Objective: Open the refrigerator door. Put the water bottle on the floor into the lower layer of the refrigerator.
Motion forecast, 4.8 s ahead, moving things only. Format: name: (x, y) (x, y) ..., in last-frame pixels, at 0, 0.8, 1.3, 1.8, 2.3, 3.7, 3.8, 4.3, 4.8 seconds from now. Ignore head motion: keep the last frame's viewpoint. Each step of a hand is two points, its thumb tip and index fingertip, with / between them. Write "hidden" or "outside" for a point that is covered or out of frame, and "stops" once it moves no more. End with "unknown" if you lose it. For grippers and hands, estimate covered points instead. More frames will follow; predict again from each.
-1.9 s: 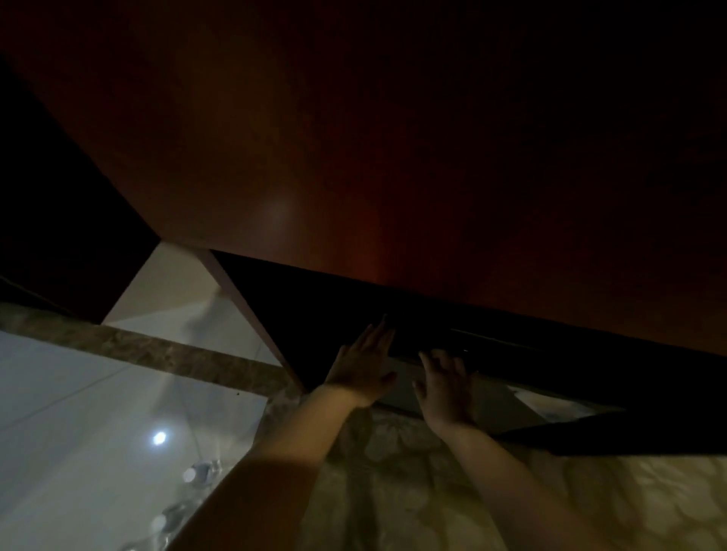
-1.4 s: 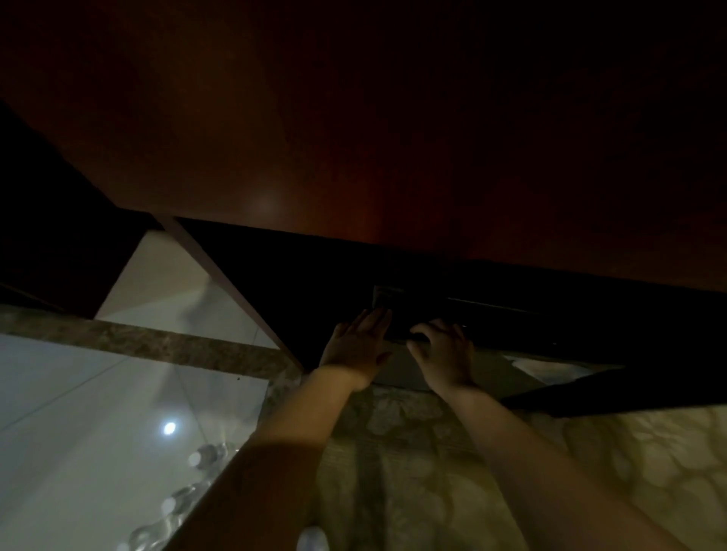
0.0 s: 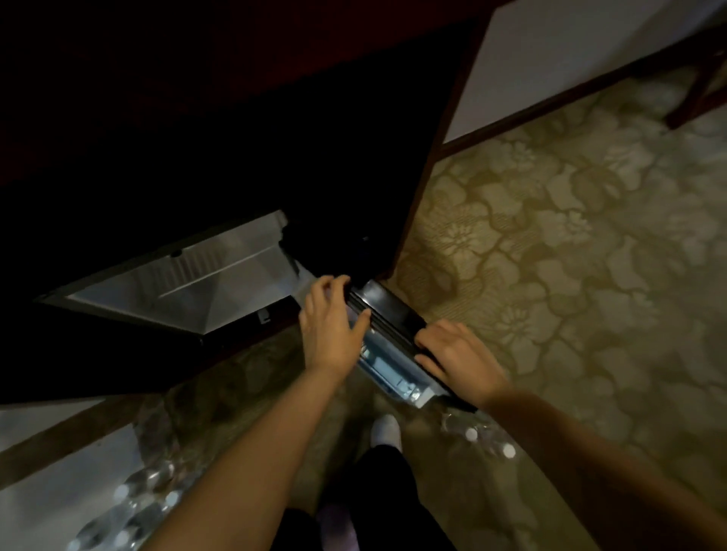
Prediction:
black mini fridge door: (381, 335) (414, 222) (408, 222) (446, 248) stops
clear water bottle with white cap: (191, 488) (191, 488) (191, 488) (191, 488) (191, 488) (189, 419) (193, 404) (178, 390) (180, 390)
left hand: (367, 306)/(346, 275) (396, 225)/(385, 195) (377, 244)/(374, 217) (220, 387)/(228, 393) (101, 525)/(107, 519) (183, 400)/(178, 395) (184, 391)/(179, 387) (169, 371)/(166, 372) (167, 368)/(163, 368)
right hand: (416, 356)/(420, 350) (440, 205)/(452, 191) (415, 237)/(405, 213) (258, 344)/(258, 334) (148, 459)/(156, 454) (205, 410)/(195, 388) (206, 406)/(196, 387) (181, 390)/(164, 376) (171, 370)/(168, 363)

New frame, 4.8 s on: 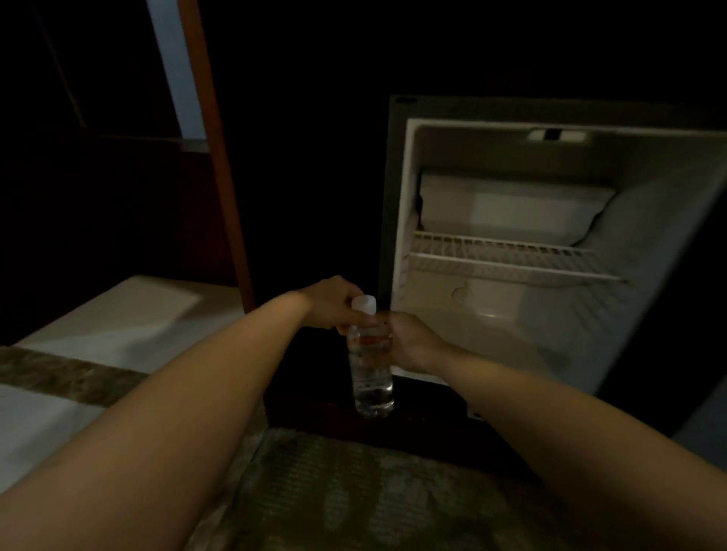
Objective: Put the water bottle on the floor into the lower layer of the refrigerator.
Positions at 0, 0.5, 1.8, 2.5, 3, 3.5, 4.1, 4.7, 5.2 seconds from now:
clear water bottle with white cap: (370, 358) (459, 314) (436, 301) (423, 282) stops
clear water bottle with white cap: (151, 514) (151, 514) (151, 514) (151, 514) (151, 514) (151, 514) (151, 514) (158, 521) (175, 530)
left hand: (379, 319)/(371, 318) (456, 359)/(447, 318) (419, 322)/(418, 317) (426, 307)/(429, 308) (422, 334)/(423, 339) (373, 351)/(357, 349) (112, 484)/(109, 492) (159, 478)/(149, 463) (173, 489)/(164, 487)
right hand: (367, 338)/(366, 334) (445, 309)/(451, 295) (430, 319)/(437, 306) (429, 304)/(422, 298) (443, 325)/(435, 331) (395, 331)/(393, 338) (203, 499)/(205, 493) (235, 528)/(235, 525) outside/(259, 544)

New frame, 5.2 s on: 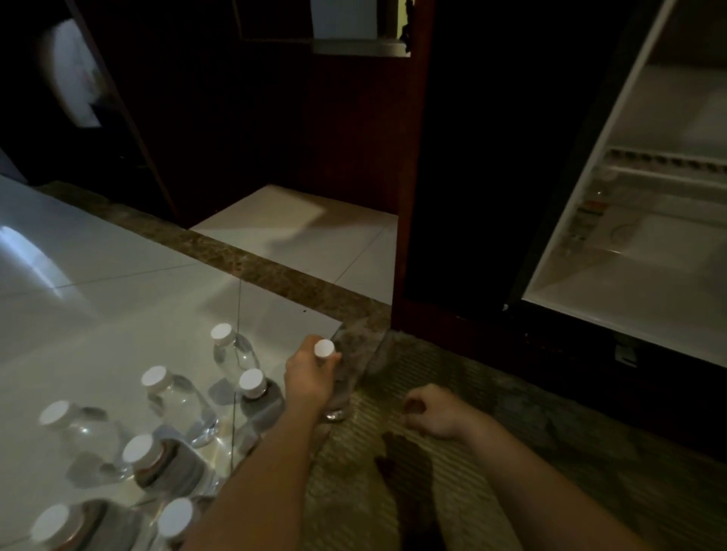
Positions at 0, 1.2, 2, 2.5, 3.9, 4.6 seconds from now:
clear water bottle with white cap: (332, 382) (664, 217) (605, 241) (587, 227) stops
left hand: (336, 350)/(328, 347) (704, 144)/(691, 152) (591, 219)/(601, 246) (575, 228)/(581, 236) (582, 202)/(563, 223) (295, 245)/(277, 248)
right hand: (397, 417)/(397, 411) (642, 222)/(642, 186) (588, 243)/(610, 236) (586, 238)/(582, 236) (596, 204)/(598, 222) (351, 258)/(354, 264)

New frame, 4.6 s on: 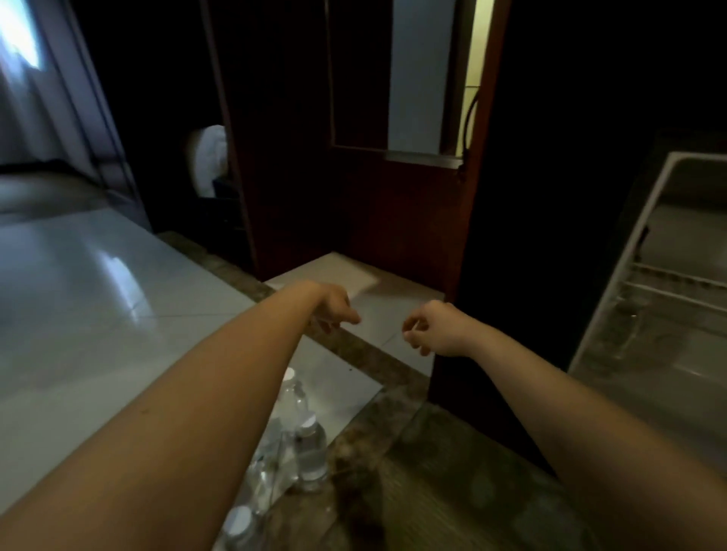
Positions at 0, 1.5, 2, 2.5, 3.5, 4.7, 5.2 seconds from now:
clear water bottle with white cap: (310, 451) (343, 451) (430, 408) (613, 322) (718, 339) (678, 346) (669, 333)
left hand: (361, 316)/(345, 315) (338, 474)/(342, 432) (445, 446)/(447, 415) (610, 355)/(601, 326) (694, 374)/(691, 347) (655, 375)/(660, 385) (660, 370)/(669, 377)
right hand: (402, 332)/(403, 336) (352, 428)/(352, 425) (433, 379)/(430, 370) (615, 276)/(609, 255) (696, 330)/(702, 312) (661, 370)/(677, 355) (669, 353)/(677, 353)

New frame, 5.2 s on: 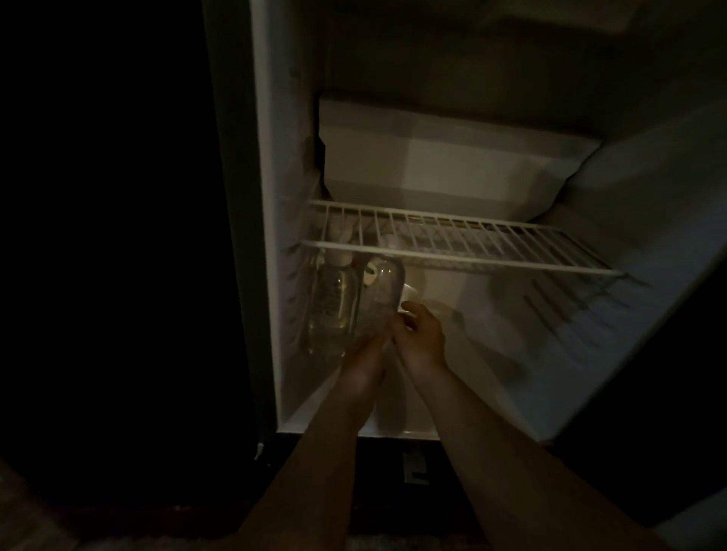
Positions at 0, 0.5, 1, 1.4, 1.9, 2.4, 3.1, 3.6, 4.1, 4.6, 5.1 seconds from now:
left hand: (383, 339)/(394, 338) (374, 325)/(394, 324) (366, 341)/(379, 360) (320, 350)/(307, 367) outside unknown
right hand: (388, 309)/(395, 302) (389, 309)/(385, 295) (389, 316)/(382, 326) (367, 327)/(371, 348) outside/(69, 471) unknown

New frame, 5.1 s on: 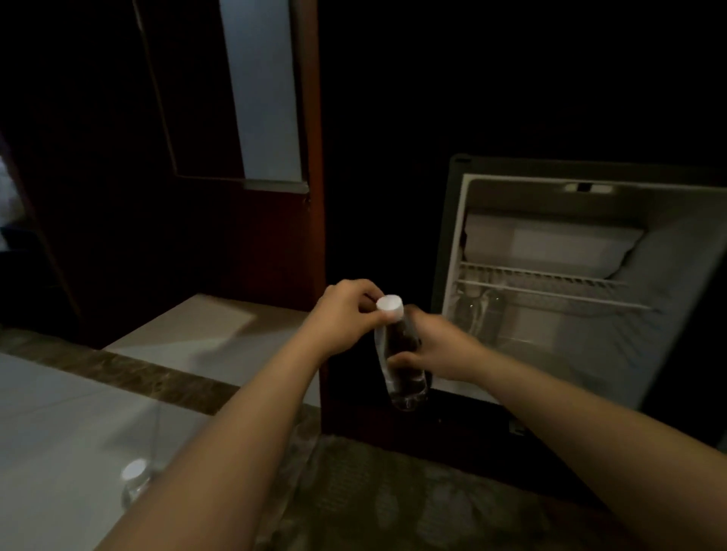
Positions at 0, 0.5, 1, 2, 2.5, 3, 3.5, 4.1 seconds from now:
clear water bottle with white cap: (401, 354) (501, 280) (511, 320) (494, 330) stops
left hand: (396, 313)/(389, 299) (483, 312)/(473, 281) (504, 349)/(493, 330) (492, 362)/(487, 350) (485, 356)/(484, 357) (485, 351)/(484, 350) (473, 349)/(480, 354) (431, 316)/(417, 326)
right hand: (386, 358)/(388, 311) (485, 271)/(497, 249) (494, 312)/(506, 299) (482, 331)/(495, 314) (483, 328)/(501, 312) (487, 330)/(496, 324) (494, 336)/(499, 345) (457, 305)/(467, 320)

